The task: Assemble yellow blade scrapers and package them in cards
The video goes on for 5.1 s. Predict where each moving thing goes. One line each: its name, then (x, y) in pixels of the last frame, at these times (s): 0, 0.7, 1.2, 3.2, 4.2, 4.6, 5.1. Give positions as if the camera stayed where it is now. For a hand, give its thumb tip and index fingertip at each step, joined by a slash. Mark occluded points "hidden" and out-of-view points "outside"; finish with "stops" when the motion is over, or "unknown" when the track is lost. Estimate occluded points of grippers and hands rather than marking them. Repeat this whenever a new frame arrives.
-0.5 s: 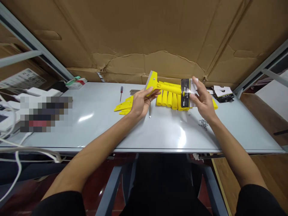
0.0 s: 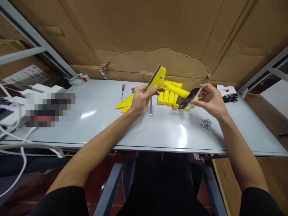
assembled yellow scraper: (171, 88) (170, 86) (172, 94) (207, 100) (210, 100) stops
black packaging card: (190, 98) (194, 95) (184, 100) (202, 88) (205, 89) stops
left hand: (159, 86)/(161, 85) (153, 84)/(156, 81) (165, 97)/(165, 95) (163, 99)/(166, 96) (134, 91)/(137, 89) (130, 94)/(129, 90) (131, 91)/(130, 88)
right hand: (190, 103)/(195, 90) (194, 102)/(200, 80) (184, 107)/(190, 85) (203, 92)/(205, 87) (219, 89)/(216, 75) (210, 87)/(205, 82) (192, 97)/(190, 90)

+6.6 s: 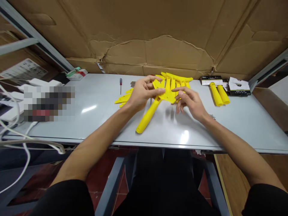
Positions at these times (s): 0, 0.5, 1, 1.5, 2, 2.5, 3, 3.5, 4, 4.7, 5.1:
yellow scraper handle: (153, 110) (158, 120) (160, 115) stops
steel scraper blade: hidden hidden (142, 83) (147, 73) (177, 94) (172, 92) (174, 91) (174, 89) (175, 92) (177, 92) (173, 91)
left hand: (166, 91)/(161, 81) (135, 81)/(138, 79) (136, 84)/(137, 80) (143, 73)/(139, 71) (176, 101)/(173, 96) (173, 94)/(164, 97) (173, 94)/(167, 94) (168, 89)/(165, 89) (166, 91)/(163, 89) (166, 89)/(164, 88) (154, 93)/(159, 97)
right hand: (177, 93)/(173, 93) (173, 113)/(167, 105) (176, 116)/(170, 113) (177, 96)/(176, 92) (180, 93)/(181, 96) (182, 92)/(180, 95) (181, 92)/(182, 93) (184, 88)/(185, 92) (192, 88)/(189, 96) (197, 85)/(189, 97) (193, 96)/(191, 89)

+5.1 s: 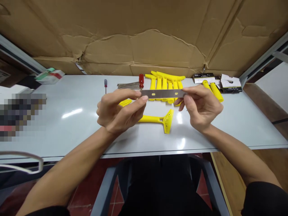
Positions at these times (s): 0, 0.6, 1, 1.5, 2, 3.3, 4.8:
yellow scraper handle: (152, 119) (152, 119) (152, 119) (152, 119) (157, 120) (152, 109) (152, 109)
steel scraper blade: (163, 94) (163, 98) (158, 108) (168, 96) (180, 101) (168, 102) (167, 105)
left hand: (140, 97)/(146, 102) (141, 99)/(145, 104) (148, 100)/(151, 101) (154, 98)/(160, 92) (165, 128)/(169, 112) (164, 107)/(163, 93) (165, 108)/(156, 107)
right hand: (186, 99)/(183, 91) (186, 103)/(186, 94) (163, 117)/(162, 113) (166, 106)/(169, 100) (177, 93)/(174, 93) (163, 101)/(168, 98) (166, 106)/(170, 109)

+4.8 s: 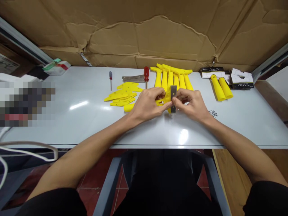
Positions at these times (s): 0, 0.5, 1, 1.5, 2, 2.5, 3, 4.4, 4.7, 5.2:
yellow scraper handle: (158, 103) (150, 107) (147, 110) (153, 110) (153, 109) (149, 109) (148, 109) (154, 113) (154, 113) (158, 112)
steel scraper blade: (173, 99) (174, 101) (171, 105) (171, 106) (169, 104) (170, 101) (169, 101) (169, 110) (169, 111) (169, 118)
yellow cover plate: hidden (119, 93) (138, 82) (163, 91) (161, 85) (158, 90) (157, 91) (165, 96) (165, 95) (171, 100)
left hand: (171, 102)/(161, 101) (111, 98)/(117, 92) (139, 91)/(137, 84) (168, 98)/(160, 91) (166, 92)/(157, 94) (168, 89)/(159, 92) (168, 90)/(158, 92) (166, 101)/(156, 104) (168, 101)/(159, 104) (175, 109)/(168, 93)
right hand: (172, 100)/(176, 103) (174, 101)/(176, 103) (167, 102)/(174, 108) (166, 99)/(171, 107) (166, 106)/(168, 107) (166, 103)/(169, 102) (167, 103)/(169, 96) (168, 109)/(173, 106) (168, 107)/(174, 108) (172, 94)/(176, 92)

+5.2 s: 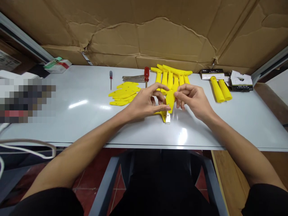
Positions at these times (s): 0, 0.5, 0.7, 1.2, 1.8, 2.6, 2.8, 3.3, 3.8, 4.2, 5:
yellow scraper handle: (157, 113) (157, 113) (157, 113) (157, 113) (157, 113) (151, 111) (150, 111) (151, 111) (150, 109) (154, 111) (157, 105)
steel scraper blade: (168, 118) (168, 118) (168, 118) (168, 118) (168, 118) (167, 115) (167, 114) (166, 113) (166, 113) (166, 112) (172, 101)
yellow cover plate: (170, 100) (168, 106) (167, 106) (167, 104) (167, 108) (165, 110) (165, 110) (163, 113) (163, 112) (163, 111) (168, 106)
left hand: (174, 110)/(168, 93) (173, 124)/(179, 81) (172, 123)/(176, 81) (169, 115)/(169, 78) (164, 105)/(163, 81) (157, 115)/(165, 100) (157, 115)/(166, 98) (156, 115)/(165, 100) (157, 112)/(163, 111) (153, 112)/(160, 113) (169, 111)/(167, 108)
right hand: (171, 94)/(175, 92) (168, 98)/(173, 89) (168, 100)/(173, 91) (170, 116)/(166, 102) (171, 121)/(164, 103) (168, 124)/(163, 108) (167, 124)/(162, 111) (168, 129)/(161, 115) (169, 127)/(159, 111) (168, 130)/(159, 110) (171, 111)/(172, 99)

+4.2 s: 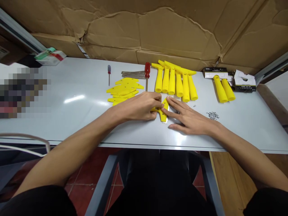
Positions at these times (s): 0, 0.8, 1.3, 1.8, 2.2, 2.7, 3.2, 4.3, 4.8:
yellow scraper handle: (155, 110) (159, 105) (161, 107) (159, 107) (158, 107) (157, 109) (158, 110) (152, 113) (155, 113)
steel scraper blade: (168, 111) (175, 100) (178, 101) (177, 100) (175, 102) (176, 103) (175, 104) (180, 101) (183, 104)
yellow cover plate: (164, 110) (171, 105) (172, 103) (172, 102) (171, 103) (171, 104) (172, 105) (176, 106) (178, 106)
left hand: (154, 111)/(162, 112) (173, 110)/(170, 108) (175, 108)/(167, 103) (173, 107)/(164, 99) (171, 108)/(163, 98) (171, 109)/(164, 98) (171, 109)/(165, 102) (178, 108)/(173, 109) (179, 109)/(174, 109)
right hand: (170, 130)/(160, 109) (174, 111)/(175, 99) (181, 106)/(180, 105) (199, 102)/(199, 103) (205, 121)/(205, 120) (201, 115)/(203, 110) (191, 108)/(190, 108) (174, 106)/(176, 105) (175, 108)/(180, 103)

